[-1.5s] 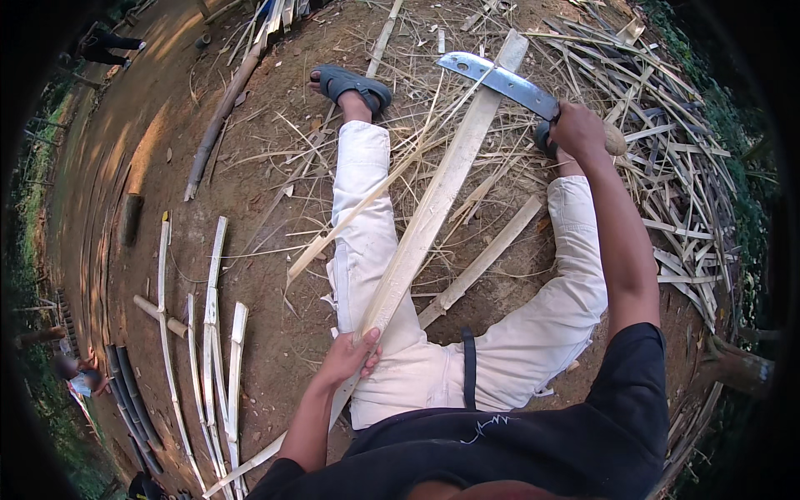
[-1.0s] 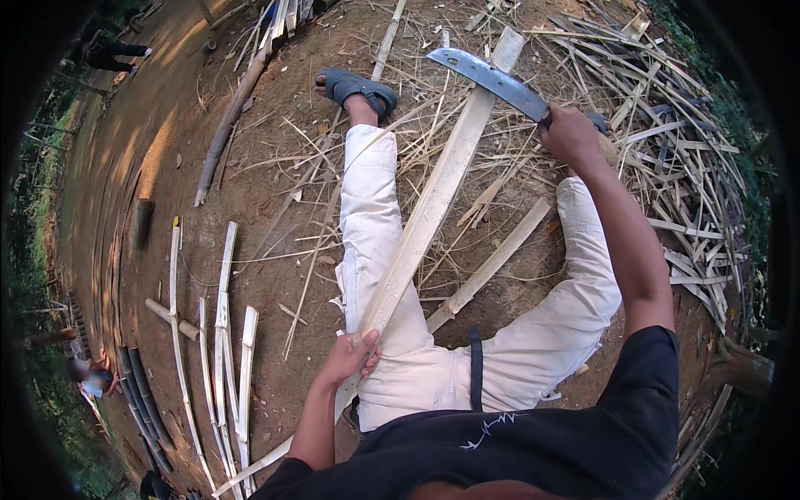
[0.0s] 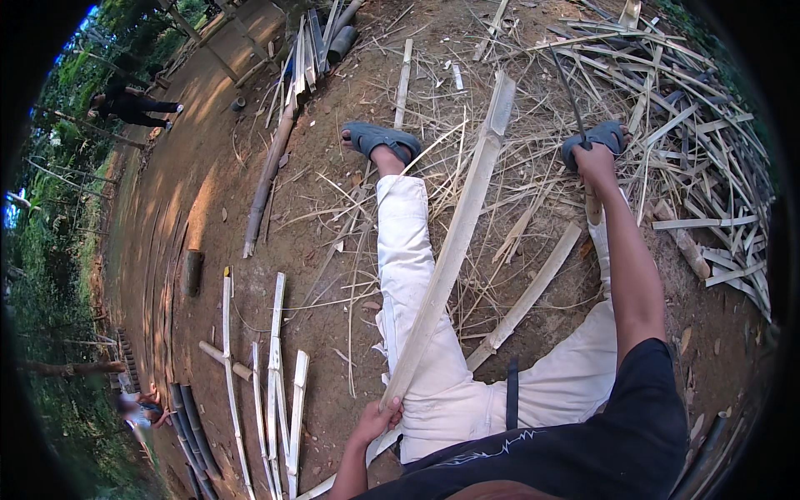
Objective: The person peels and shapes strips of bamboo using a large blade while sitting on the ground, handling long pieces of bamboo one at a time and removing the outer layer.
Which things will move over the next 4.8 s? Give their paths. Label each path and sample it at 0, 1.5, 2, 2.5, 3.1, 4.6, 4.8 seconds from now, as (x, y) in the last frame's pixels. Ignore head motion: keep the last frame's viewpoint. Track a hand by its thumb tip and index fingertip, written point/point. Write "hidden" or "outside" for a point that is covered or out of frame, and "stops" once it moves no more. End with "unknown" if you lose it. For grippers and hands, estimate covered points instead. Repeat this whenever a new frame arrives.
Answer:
large metal blade with wooden handle: (576, 116) (524, 202) (552, 109) (522, 191) (519, 157) (548, 117) (595, 64)
long bamboo strip, dark outside and pale inside: (441, 281) (458, 283) (465, 279) (463, 281) (462, 281) (462, 292) (458, 297)
left hand: (397, 398)/(400, 413) (432, 382)/(411, 383) (431, 388)/(411, 390) (430, 387)/(410, 389) (430, 384)/(411, 385) (433, 390)/(412, 387) (422, 401)/(402, 396)
right hand: (571, 148)/(578, 158) (568, 186)/(572, 179) (574, 159)/(579, 150) (569, 178)/(570, 168) (564, 179)/(567, 168) (589, 116)/(592, 114) (604, 104)/(610, 107)

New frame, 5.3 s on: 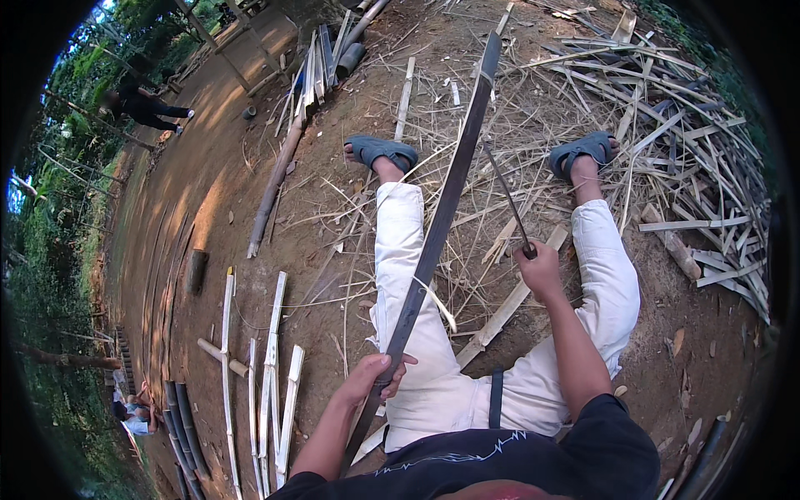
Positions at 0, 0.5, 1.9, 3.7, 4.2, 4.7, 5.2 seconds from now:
large metal blade with wooden handle: (514, 210) (497, 224) (451, 298) (514, 131) (525, 175) (436, 342) (487, 283)
long bamboo strip, dark outside and pale inside: (428, 265) (453, 275) (453, 264) (457, 279) (449, 283) (470, 269) (476, 255)
left hand: (388, 353)/(410, 359) (423, 315)/(444, 332) (424, 326)/(434, 340) (406, 378)/(411, 393) (391, 369)/(404, 385) (419, 324)/(423, 342) (421, 323)/(426, 352)
right hand: (518, 250)/(523, 258) (519, 262)/(528, 251) (493, 288)/(495, 280) (551, 138)/(552, 132) (538, 210)/(545, 208) (479, 336)/(483, 330) (532, 283)/(535, 278)

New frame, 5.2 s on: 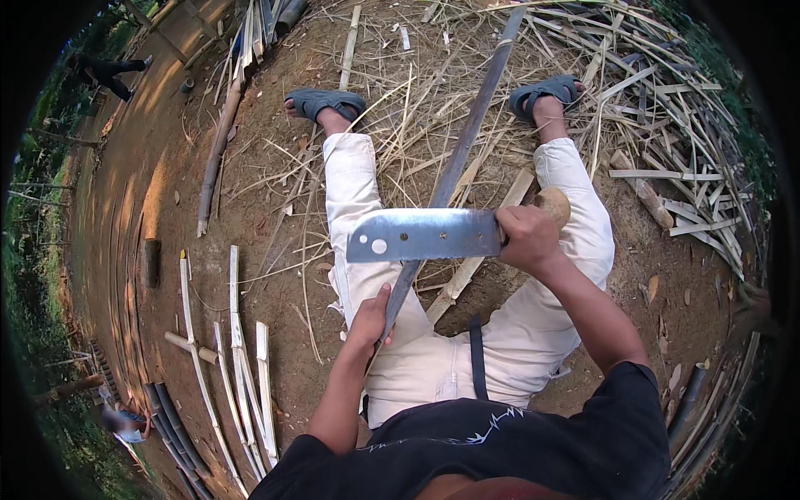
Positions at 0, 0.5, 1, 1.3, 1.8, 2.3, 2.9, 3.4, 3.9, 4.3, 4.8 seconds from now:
large metal blade with wooden handle: (452, 234) (501, 149) (515, 100) (511, 92) (527, 64) (502, 103) (505, 97) (492, 135) (487, 180) (490, 180) (490, 133)
long bamboo strip, dark outside and pale inside: (438, 204) (429, 225) (418, 231) (419, 239) (415, 236) (405, 240) (410, 251) (393, 220) (434, 197) (424, 242) (415, 223)
left hand: (384, 284)/(393, 314) (377, 293)/(386, 327) (365, 312)/(373, 343) (365, 323)/(375, 352) (359, 331)/(368, 357) (342, 331)/(357, 361) (349, 338)/(363, 366) (339, 289)/(354, 319) (417, 182)/(427, 203) (321, 294)/(324, 301) (344, 374)/(346, 409)
right hand: (502, 231)/(506, 226) (532, 178)/(541, 174) (544, 134)/(549, 124) (543, 130)/(547, 120) (552, 99)/(559, 94) (532, 124)/(536, 115) (543, 124)/(544, 114) (486, 175)/(498, 193) (449, 205)/(457, 210) (446, 209)/(464, 210) (457, 139)/(467, 146)

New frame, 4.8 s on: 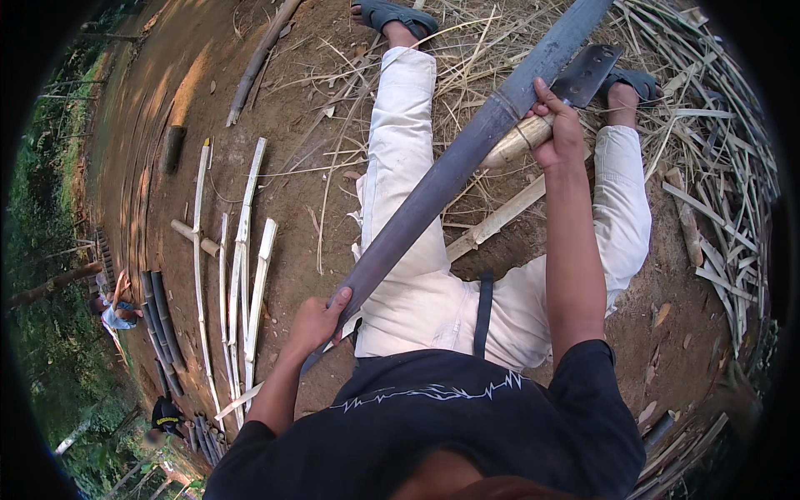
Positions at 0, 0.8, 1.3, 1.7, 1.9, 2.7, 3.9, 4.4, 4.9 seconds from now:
large metal blade with wooden handle: (570, 91) (526, 125) (501, 141) (494, 147) (532, 101) (534, 102) (426, 250) (473, 191) (484, 186)
long bamboo strip, dark outside and pale inside: (469, 150) (462, 159) (452, 162) (456, 170) (458, 162) (469, 143) (470, 108) (484, 114) (501, 130)
left hand: (345, 289)/(336, 327) (389, 262)/(383, 301) (382, 277)/(377, 314) (387, 276)/(380, 306) (385, 273)/(377, 299) (394, 263)/(383, 286) (416, 254)/(421, 245) (431, 237)/(422, 247) (437, 247)/(431, 257)
right hand: (535, 84)/(543, 94) (555, 160)/(556, 152) (539, 165)/(541, 155) (541, 161)/(542, 155) (549, 140)/(553, 138) (553, 145)/(560, 146) (474, 268)/(483, 256) (519, 217)/(528, 208) (528, 211)/(537, 202)

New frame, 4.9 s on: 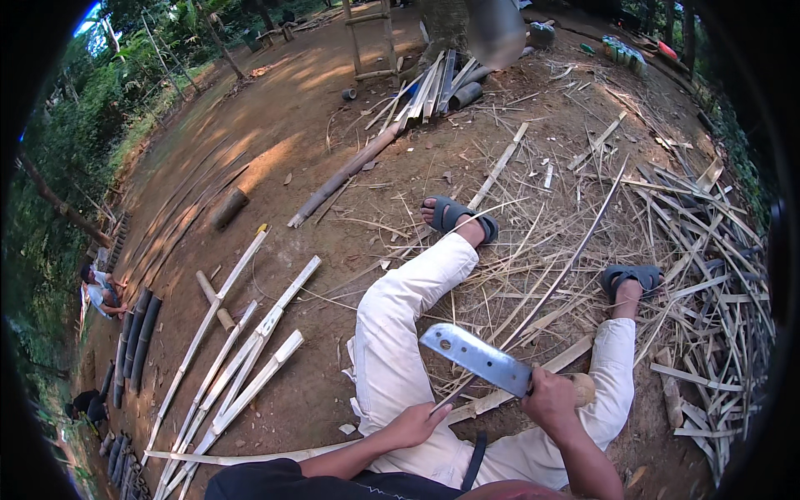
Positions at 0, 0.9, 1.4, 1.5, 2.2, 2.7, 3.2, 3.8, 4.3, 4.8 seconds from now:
large metal blade with wooden handle: (498, 367) (471, 396) (483, 386) (525, 338) (505, 353) (538, 309) (585, 276) (596, 255) (562, 297) (595, 264)
long bamboo strip, dark outside and pale inside: (522, 325) (519, 321) (515, 319) (523, 309) (510, 330) (491, 344) (474, 358) (466, 360) stops
left hand: (448, 409)/(438, 415) (449, 403)/(436, 418) (438, 411)/(420, 431) (432, 417)/(415, 437) (409, 428)/(390, 449) (388, 435)/(370, 455) (359, 446)/(345, 462) (340, 446)/(324, 461) (345, 444)/(328, 460) (350, 450)/(332, 466)
right hand: (528, 391)/(537, 385) (518, 400)/(524, 393) (529, 391)/(535, 384) (546, 369)/(553, 363) (541, 363)/(546, 357) (559, 336)/(563, 330) (591, 307)/(594, 306) (609, 279)/(613, 279) (580, 321)/(584, 318) (605, 288)/(609, 289)

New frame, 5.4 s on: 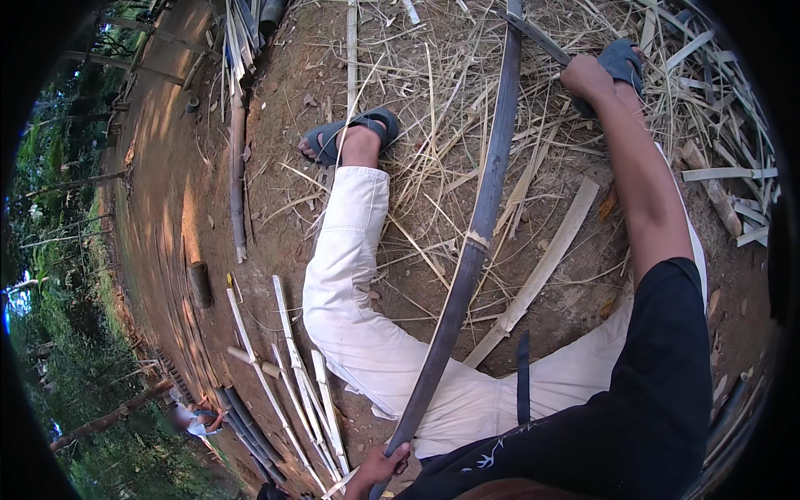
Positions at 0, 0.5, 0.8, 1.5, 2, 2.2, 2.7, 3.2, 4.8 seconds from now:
large metal blade with wooden handle: (548, 44) (470, 369) (500, 251) (494, 258) (509, 230) (486, 317) (508, 204) (521, 72) (477, 224)
long bamboo strip, dark outside and pale inside: (466, 275) (456, 254) (448, 276) (457, 297) (464, 307) (471, 286) (465, 296) (460, 285) (440, 307)
left hand: (405, 444)/(405, 460) (408, 399)/(427, 413) (414, 398)/(427, 417) (405, 440)/(414, 471) (407, 438)/(420, 466) (414, 445)/(423, 467) (403, 450)/(416, 468) (388, 453)/(394, 478) (399, 438)/(428, 450)
right hand: (570, 75)/(576, 73) (513, 366)/(518, 351) (538, 287)/(543, 276) (542, 274)/(547, 261) (548, 260)/(555, 249) (540, 292)/(538, 279) (553, 211)/(556, 199) (547, 108)/(561, 109) (526, 235)/(530, 223)

